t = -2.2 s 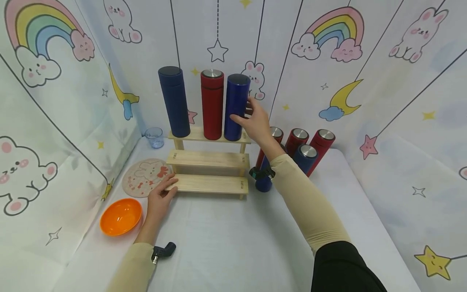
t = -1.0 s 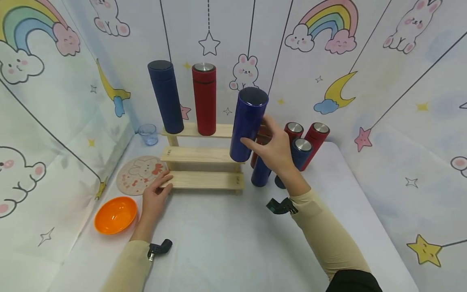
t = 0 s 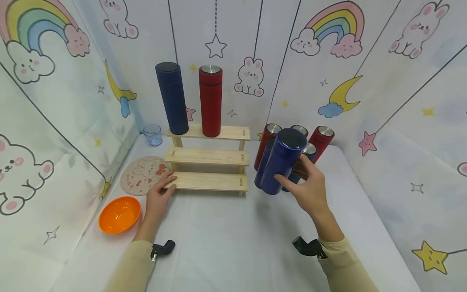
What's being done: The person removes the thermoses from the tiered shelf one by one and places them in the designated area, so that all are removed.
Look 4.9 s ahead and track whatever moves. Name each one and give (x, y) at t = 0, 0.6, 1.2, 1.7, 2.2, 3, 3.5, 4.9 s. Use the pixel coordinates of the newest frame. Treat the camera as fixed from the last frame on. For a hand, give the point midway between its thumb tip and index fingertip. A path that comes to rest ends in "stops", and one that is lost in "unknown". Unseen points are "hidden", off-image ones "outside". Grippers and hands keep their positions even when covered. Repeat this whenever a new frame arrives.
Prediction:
glossy blue thermos: (282, 161) (309, 172) (329, 173) (329, 172) (327, 168) (327, 168) (327, 169) (331, 170)
right hand: (286, 164) (310, 174) (330, 173) (331, 171) (328, 168) (328, 169) (329, 169) (318, 117)

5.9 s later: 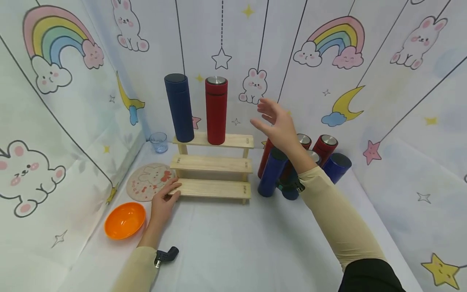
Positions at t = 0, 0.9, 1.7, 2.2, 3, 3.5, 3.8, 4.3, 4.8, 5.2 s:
red thermos with silver lid: (216, 111) (216, 111) (216, 110) (218, 113) (238, 127) (255, 144) (265, 151) (277, 162) (280, 173) (279, 179)
right hand: (257, 109) (226, 105) (217, 112) (217, 116) (236, 131) (253, 150) (263, 158) (276, 168) (280, 179) (278, 185)

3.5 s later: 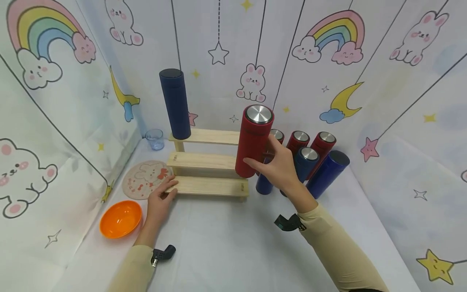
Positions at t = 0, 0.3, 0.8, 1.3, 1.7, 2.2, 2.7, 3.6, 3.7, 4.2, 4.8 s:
red thermos with silver lid: (253, 142) (263, 149) (275, 161) (278, 172) (277, 178) (275, 184) (274, 187) (273, 190) (273, 189) (278, 177) (278, 177)
right hand: (251, 148) (261, 156) (274, 166) (278, 177) (276, 183) (274, 187) (273, 191) (276, 189) (279, 187) (292, 176) (289, 157)

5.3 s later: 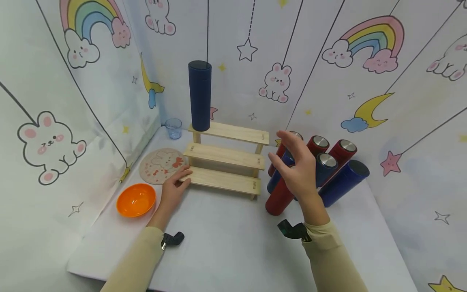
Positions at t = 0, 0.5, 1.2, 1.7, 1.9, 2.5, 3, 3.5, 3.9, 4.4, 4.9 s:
matte navy thermos: (200, 97) (200, 97) (200, 97) (200, 97) (200, 97) (200, 97) (200, 97) (200, 97) (200, 97) (202, 99) (206, 105)
right hand: (277, 142) (258, 132) (241, 113) (230, 103) (228, 99) (219, 94) (209, 90) (203, 90) (201, 94) (204, 96) (208, 102)

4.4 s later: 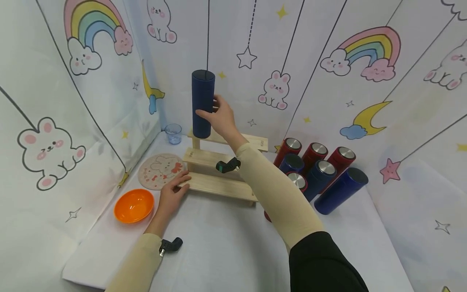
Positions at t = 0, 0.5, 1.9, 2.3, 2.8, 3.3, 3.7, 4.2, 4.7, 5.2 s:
matte navy thermos: (202, 105) (206, 110) (224, 137) (233, 146) (243, 158) (252, 170) (260, 181) (274, 194) (290, 201) (312, 205)
right hand: (204, 102) (208, 108) (224, 136) (233, 146) (243, 158) (252, 170) (261, 184) (276, 197) (291, 206) (314, 210)

